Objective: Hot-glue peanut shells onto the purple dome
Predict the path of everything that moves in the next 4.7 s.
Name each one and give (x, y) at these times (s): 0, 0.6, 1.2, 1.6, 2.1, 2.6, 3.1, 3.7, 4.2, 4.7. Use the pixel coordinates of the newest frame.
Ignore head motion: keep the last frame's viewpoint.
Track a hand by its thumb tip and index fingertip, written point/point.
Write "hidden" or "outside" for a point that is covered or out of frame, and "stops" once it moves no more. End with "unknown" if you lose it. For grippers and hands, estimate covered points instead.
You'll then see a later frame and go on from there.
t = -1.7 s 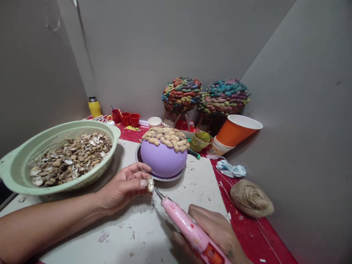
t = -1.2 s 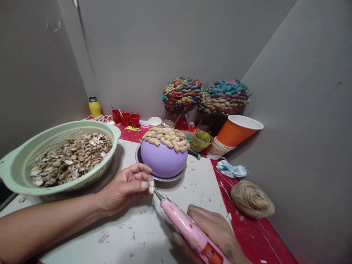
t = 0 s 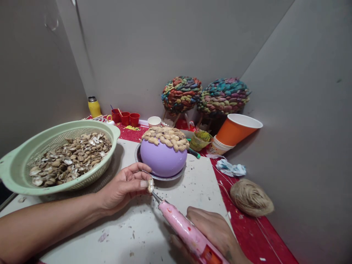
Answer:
pink hot glue gun: (190, 234) (191, 232) (211, 219) (203, 192) (207, 193) stops
peanut shell: (151, 186) (150, 186) (151, 190) (145, 191) (142, 170) (161, 149) hidden hidden hidden hidden
left hand: (150, 184)/(151, 172) (150, 185)/(151, 173) (150, 189)/(149, 176) (145, 190)/(140, 179) (143, 172)/(139, 170) (153, 161)/(165, 160) (160, 161)/(174, 158) (155, 162)/(174, 157) (158, 159)/(172, 156) (144, 137)/(148, 123)
right hand: (178, 227)/(196, 243) (180, 225)/(198, 243) (193, 214)/(206, 230) (205, 199)/(210, 199) (206, 177)/(206, 170) (166, 132)/(159, 123) (166, 136)/(158, 127) (167, 136)/(159, 127) (167, 137)/(159, 128) (169, 135)/(164, 124)

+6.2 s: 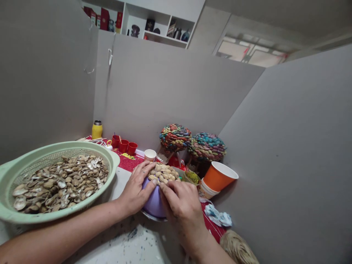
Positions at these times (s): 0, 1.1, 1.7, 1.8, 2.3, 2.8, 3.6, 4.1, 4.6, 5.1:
pink hot glue gun: (197, 242) (197, 242) (197, 242) (197, 242) (197, 242) (197, 242) (197, 242) (197, 242) (188, 239) (216, 253)
left hand: (155, 179)/(156, 165) (155, 174)/(158, 163) (154, 174)/(157, 164) (154, 174)/(157, 163) (150, 172)/(154, 162) (153, 176)/(155, 163) (152, 175)/(155, 161) outside/(191, 226) outside (142, 237)/(153, 234)
right hand: (164, 191)/(158, 187) (171, 196)/(165, 193) (169, 195)/(163, 193) (170, 195)/(164, 193) (174, 202)/(168, 198) (170, 196)/(165, 191) (172, 199)/(166, 192) outside (200, 256)/(191, 221) (216, 263)/(230, 226)

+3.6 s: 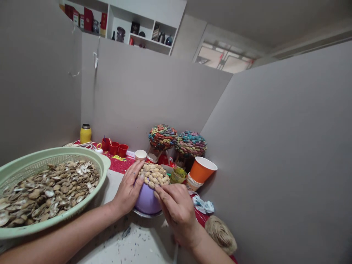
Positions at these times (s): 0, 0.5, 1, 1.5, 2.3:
pink hot glue gun: hidden (190, 247) (178, 230) (200, 237) (211, 221)
left hand: (142, 175)/(144, 161) (158, 260)/(172, 213) outside (135, 234)/(145, 229) (135, 216)/(137, 215)
right hand: (161, 194)/(155, 189) (207, 249)/outside (189, 243)/(181, 213) (200, 246)/(210, 212) (196, 213)/(191, 215)

